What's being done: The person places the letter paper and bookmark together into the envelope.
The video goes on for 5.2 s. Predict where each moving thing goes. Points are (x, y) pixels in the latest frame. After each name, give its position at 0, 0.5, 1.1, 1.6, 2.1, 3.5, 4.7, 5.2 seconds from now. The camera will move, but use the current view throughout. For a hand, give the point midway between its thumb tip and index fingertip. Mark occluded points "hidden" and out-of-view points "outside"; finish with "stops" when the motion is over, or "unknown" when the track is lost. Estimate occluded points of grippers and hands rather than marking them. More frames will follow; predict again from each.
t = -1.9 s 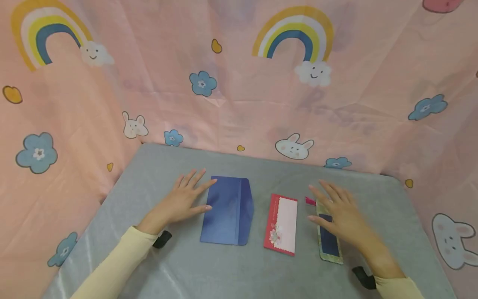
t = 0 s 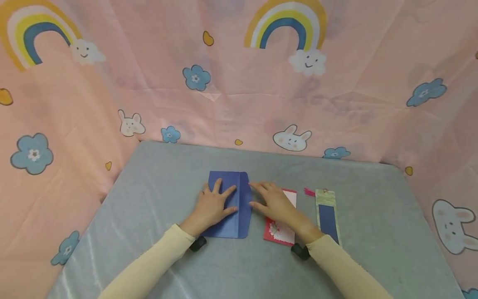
right hand: (256, 194) (252, 195) (250, 193) stops

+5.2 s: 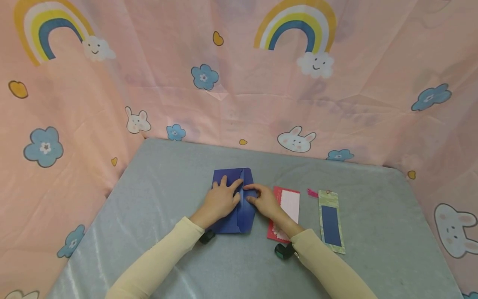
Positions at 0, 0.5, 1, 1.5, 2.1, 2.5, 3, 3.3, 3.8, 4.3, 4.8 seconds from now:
right hand: (252, 192) (249, 190) (249, 190) (249, 190) (251, 189) (264, 186) (274, 185) (287, 187) (301, 196) (301, 203) (298, 205)

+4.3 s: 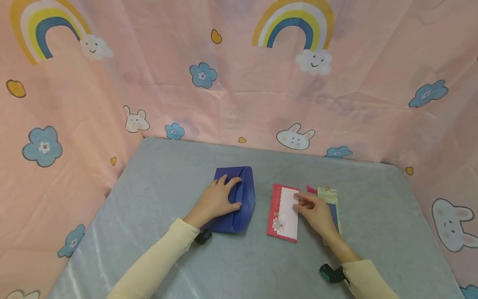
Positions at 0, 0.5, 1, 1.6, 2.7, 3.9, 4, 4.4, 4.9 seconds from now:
red and white letter paper with flower: (283, 213) (283, 213) (284, 213) (284, 213) (286, 212) (278, 204) (276, 204) (270, 202) (261, 200)
right hand: (301, 200) (298, 203) (298, 203) (297, 203) (301, 200) (293, 193) (291, 192) (285, 190) (277, 189)

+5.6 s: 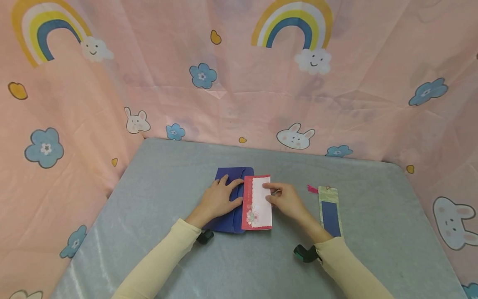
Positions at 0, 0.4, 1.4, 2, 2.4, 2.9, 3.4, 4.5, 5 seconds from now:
red and white letter paper with flower: (257, 203) (255, 202) (250, 198) (249, 197) (246, 198) stops
right hand: (271, 191) (270, 191) (265, 186) (266, 182) (263, 183) (263, 183) (262, 184) stops

